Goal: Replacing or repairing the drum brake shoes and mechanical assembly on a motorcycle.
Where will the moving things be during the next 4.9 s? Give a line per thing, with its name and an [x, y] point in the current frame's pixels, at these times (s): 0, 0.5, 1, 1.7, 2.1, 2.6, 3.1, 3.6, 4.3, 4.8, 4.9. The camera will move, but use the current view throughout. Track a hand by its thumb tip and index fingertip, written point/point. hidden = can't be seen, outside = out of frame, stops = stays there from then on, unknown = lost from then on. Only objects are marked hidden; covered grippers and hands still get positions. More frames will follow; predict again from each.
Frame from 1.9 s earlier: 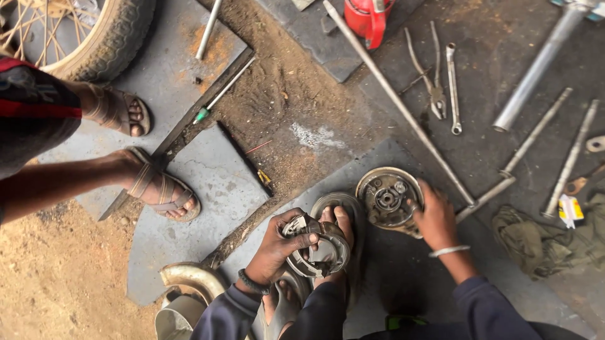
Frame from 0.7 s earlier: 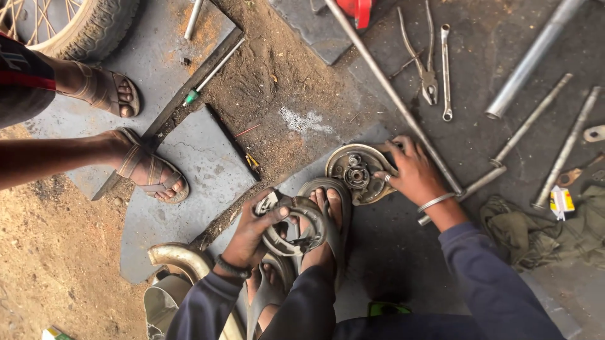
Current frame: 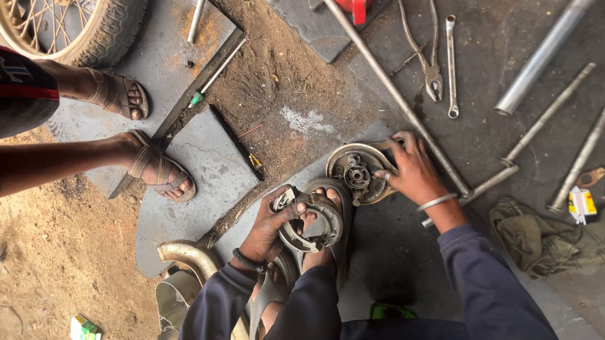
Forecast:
ring-shaped brake shoe pair with springs: [308, 222] [322, 230] [367, 286] [381, 275] [381, 265] [371, 243] [369, 209] [360, 196] [354, 187] [413, 280] [420, 337]
round brake backing plate with lever arm: [358, 175] [358, 178] [363, 197] stops
left hand: [299, 207]/[288, 189] [309, 214]/[303, 198] [350, 260]/[362, 256] [348, 243]/[350, 277] [357, 241]/[361, 245] [357, 234]/[341, 222] [359, 203]/[349, 200] [347, 193]/[335, 187] [345, 189]/[340, 193] [381, 266]/[387, 245] [373, 324]/[385, 287]
right hand: [376, 176]/[389, 138] [373, 184]/[387, 159] [383, 271]/[380, 269] [391, 262]/[390, 251] [389, 251]/[394, 244] [378, 231]/[390, 229] [372, 203]/[394, 198] [362, 187]/[383, 183] [358, 183]/[373, 172] [426, 259]/[432, 249] [440, 318]/[450, 306]

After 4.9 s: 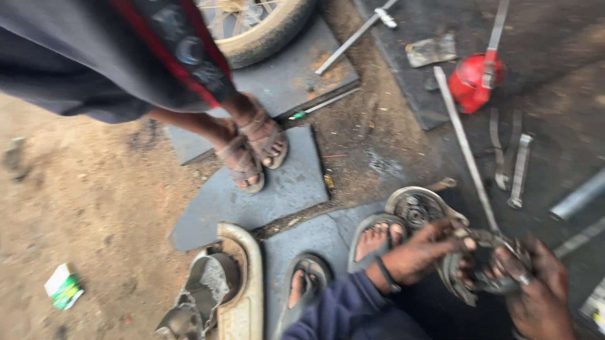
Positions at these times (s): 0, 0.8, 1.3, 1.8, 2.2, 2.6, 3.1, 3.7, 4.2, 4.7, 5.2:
ring-shaped brake shoe pair with springs: [487, 264] outside outside outside outside outside outside outside outside outside outside
left hand: [462, 241]/[466, 229] outside outside outside outside outside outside outside outside outside outside
right hand: [504, 253]/[509, 251] outside outside unknown

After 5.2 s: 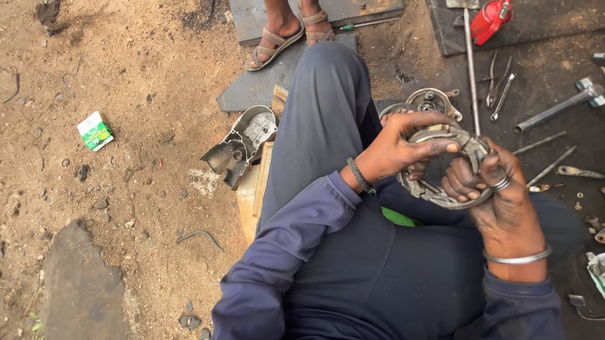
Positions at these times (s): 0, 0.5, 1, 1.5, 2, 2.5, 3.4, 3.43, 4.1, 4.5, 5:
ring-shaped brake shoe pair with springs: [446, 166] [435, 154] [431, 152] [408, 139] stops
left hand: [449, 148]/[459, 130] [438, 131]/[445, 122] [418, 120]/[424, 115] [400, 109]/[400, 111] [402, 112]/[402, 99] [399, 108]/[398, 100] [392, 103]/[392, 106] [392, 103]/[392, 106] [400, 104]/[397, 108] [398, 97]/[396, 100] [403, 100]/[399, 102]
right hand: [498, 158]/[455, 153] [486, 138]/[451, 140] [484, 150]/[464, 137] [432, 155]/[428, 142] [406, 175]/[414, 154] [404, 171]/[407, 158] [402, 176]/[411, 156] [402, 176]/[411, 156] [406, 172]/[412, 156] [410, 172]/[409, 161] [404, 175]/[407, 160]

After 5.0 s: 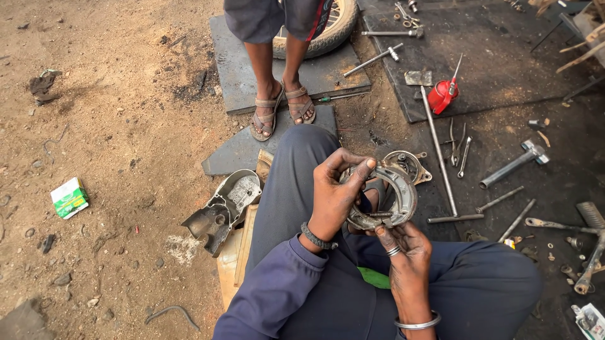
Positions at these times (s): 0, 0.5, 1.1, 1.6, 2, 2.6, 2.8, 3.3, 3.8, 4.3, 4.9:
ring-shaped brake shoe pair with springs: [378, 196] [381, 199] [402, 247] [412, 239] [412, 241] [460, 176] [429, 167] [407, 177] [398, 172] [395, 166] [391, 165]
round brake backing plate with lever arm: [402, 164] [402, 164] [402, 164] [402, 164] [402, 164] [402, 164] [418, 155] [405, 164] [409, 177] [411, 181] [403, 185]
left hand: [371, 163]/[369, 164] [376, 167]/[373, 170] [412, 200]/[406, 210] [397, 187]/[413, 213] [399, 176]/[405, 178] [377, 134]/[382, 138] [410, 143]/[421, 162] [394, 157]/[399, 170] [381, 157]/[387, 168] [377, 152]/[384, 163] [374, 150]/[381, 161]
right hand: [378, 229]/[380, 215] [382, 229]/[382, 217] [432, 232]/[414, 224] [446, 230]/[418, 232] [451, 236]/[433, 236] [485, 172]/[482, 180] [446, 159]/[439, 160] [415, 171]/[415, 173] [422, 178]/[430, 167] [423, 184]/[432, 170] [415, 188]/[422, 169]

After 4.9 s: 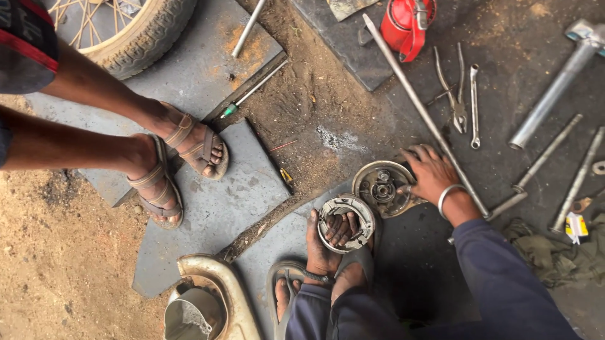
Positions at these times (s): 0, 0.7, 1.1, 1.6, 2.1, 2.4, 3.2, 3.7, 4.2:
right hand: [402, 194]/[403, 150] [405, 194]/[407, 151] [442, 179]/[457, 161] [435, 177]/[417, 157] [436, 181]/[418, 160] [435, 182]/[418, 161] [432, 184]/[415, 161] [429, 217]/[433, 193] [427, 209]/[432, 183]

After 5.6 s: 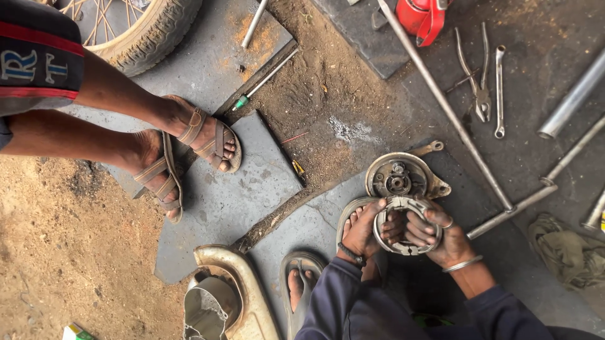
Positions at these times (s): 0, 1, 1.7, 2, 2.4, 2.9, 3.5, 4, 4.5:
ring-shaped brake shoe pair with springs: [406, 226] [403, 206] [405, 198] [404, 194] [402, 190] [398, 191] [399, 189] [413, 227] [439, 293]
left hand: [382, 201]/[389, 218] [391, 189]/[369, 191] [399, 182]/[380, 184] [402, 181]/[384, 182] [403, 184]/[386, 182] [398, 185]/[386, 187] [394, 183]/[386, 174] [413, 215]/[406, 202] [447, 312]/[429, 259]
right hand: [426, 213]/[414, 209] [407, 206]/[413, 192] [407, 197]/[419, 186] [408, 197]/[421, 187] [406, 196]/[419, 186] [399, 191]/[416, 185] [395, 190]/[417, 181] [419, 222]/[421, 205] [461, 322]/[455, 274]

